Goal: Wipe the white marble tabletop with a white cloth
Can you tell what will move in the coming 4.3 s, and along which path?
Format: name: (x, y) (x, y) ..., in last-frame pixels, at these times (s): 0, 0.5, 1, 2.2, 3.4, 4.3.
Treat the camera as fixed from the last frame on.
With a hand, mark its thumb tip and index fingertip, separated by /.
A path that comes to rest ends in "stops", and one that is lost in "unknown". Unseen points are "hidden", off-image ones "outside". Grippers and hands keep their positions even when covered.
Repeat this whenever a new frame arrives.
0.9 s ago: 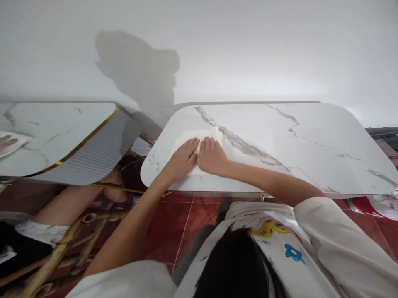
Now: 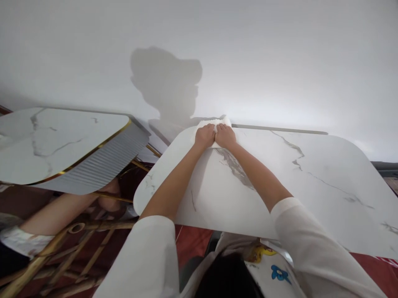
white cloth: (214, 132) (232, 135) (217, 187) (253, 159) (254, 196) (279, 156)
left hand: (213, 131)/(216, 129) (230, 135)/(234, 129) (214, 191)/(220, 177) (254, 166)/(258, 157) (256, 208)/(261, 190) (284, 167)/(283, 154)
right hand: (217, 132)/(218, 125) (233, 136)/(235, 129) (216, 194)/(223, 176) (258, 164)/(257, 157) (264, 207)/(260, 190) (289, 163)/(283, 155)

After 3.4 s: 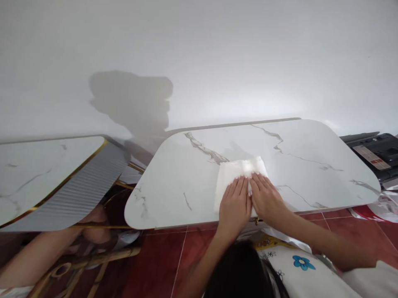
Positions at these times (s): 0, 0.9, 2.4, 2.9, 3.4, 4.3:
white cloth: (243, 183) (261, 144) (270, 180) (275, 158) (260, 126) (282, 134)
left hand: (246, 192)/(248, 176) (266, 153)/(264, 142) (284, 195)/(277, 176) (285, 169)/(280, 154) (266, 132)/(263, 123) (293, 141)/(287, 131)
right hand: (253, 190)/(248, 176) (270, 148)/(265, 143) (286, 191)/(273, 176) (286, 163)/(279, 153) (268, 128)/(264, 124) (295, 138)/(287, 132)

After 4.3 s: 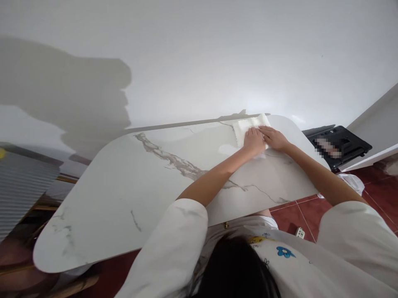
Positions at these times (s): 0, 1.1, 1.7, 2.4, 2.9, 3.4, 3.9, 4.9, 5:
white cloth: (252, 132) (286, 148) (259, 118) (290, 134) (307, 171) (213, 194) (95, 225) (101, 157) (103, 152)
left hand: (262, 139)/(257, 129) (300, 157)/(293, 143) (269, 121)/(266, 116) (305, 140)/(298, 129) (326, 186)/(316, 166) (218, 214)/(221, 190) (84, 237)/(112, 211) (101, 159)/(116, 151) (103, 154)/(118, 147)
right hand: (264, 135)/(257, 129) (299, 151)/(290, 144) (270, 118)/(263, 115) (304, 135)/(296, 130) (325, 179)/(314, 168) (222, 204)/(218, 189) (88, 240)/(99, 216) (102, 160)/(110, 152) (106, 155)/(113, 147)

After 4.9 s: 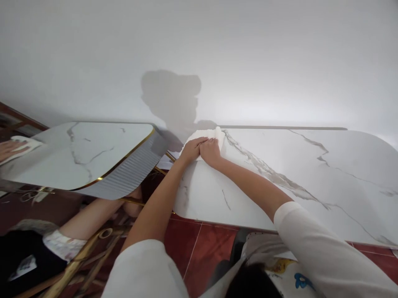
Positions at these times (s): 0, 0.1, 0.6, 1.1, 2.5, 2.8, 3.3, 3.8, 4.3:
white cloth: (203, 142) (204, 139) (212, 132) (231, 131) (242, 197) (241, 176) (236, 138) (252, 130) (259, 144)
left hand: (203, 144)/(209, 140) (204, 140)/(210, 138) (213, 133)/(219, 131) (232, 132)/(237, 131) (242, 209)/(251, 190) (240, 184)/(247, 169) (235, 142)/(238, 133) (252, 133)/(255, 126) (261, 148)/(264, 139)
right hand: (205, 145)/(207, 140) (206, 142)/(209, 137) (215, 135)/(216, 131) (235, 136)/(236, 131) (248, 211)/(246, 193) (246, 184)/(245, 170) (239, 142)/(239, 134) (256, 133)/(256, 127) (265, 149)/(264, 141)

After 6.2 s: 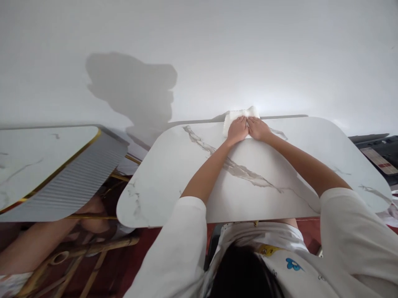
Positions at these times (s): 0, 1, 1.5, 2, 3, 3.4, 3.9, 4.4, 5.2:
white cloth: (242, 122) (261, 151) (275, 189) (281, 150) (276, 120) (283, 134) (287, 172) (315, 180) (285, 124)
left hand: (246, 126)/(247, 118) (264, 156)/(265, 145) (282, 199)/(282, 180) (286, 156)/(285, 145) (282, 124)/(281, 116) (289, 139)/(287, 129) (295, 181)/(293, 164) (326, 191)/(323, 172) (291, 127)/(290, 120)
right hand: (248, 126)/(246, 120) (271, 160)/(265, 148) (292, 205)/(281, 185) (292, 159)/(284, 147) (286, 125)/(280, 117) (293, 141)/(285, 131) (301, 184)/(291, 168) (332, 192)/(320, 174) (294, 128)/(289, 121)

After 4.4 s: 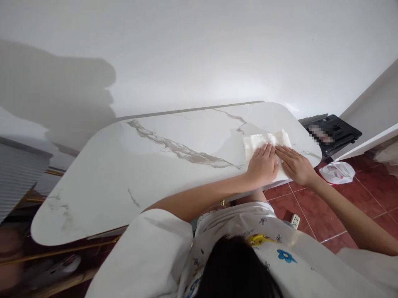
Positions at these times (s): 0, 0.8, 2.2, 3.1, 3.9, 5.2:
white cloth: (269, 155) (244, 110) (267, 152) (270, 125) (261, 105) (293, 150)
left hand: (276, 161)/(274, 147) (248, 112)/(248, 106) (276, 161)/(272, 146) (280, 130)/(276, 119) (271, 107)/(267, 100) (303, 159)/(299, 143)
right hand: (282, 161)/(272, 149) (251, 113)/(247, 107) (279, 160)/(271, 148) (283, 128)/(274, 121) (274, 107)/(267, 102) (307, 158)/(296, 147)

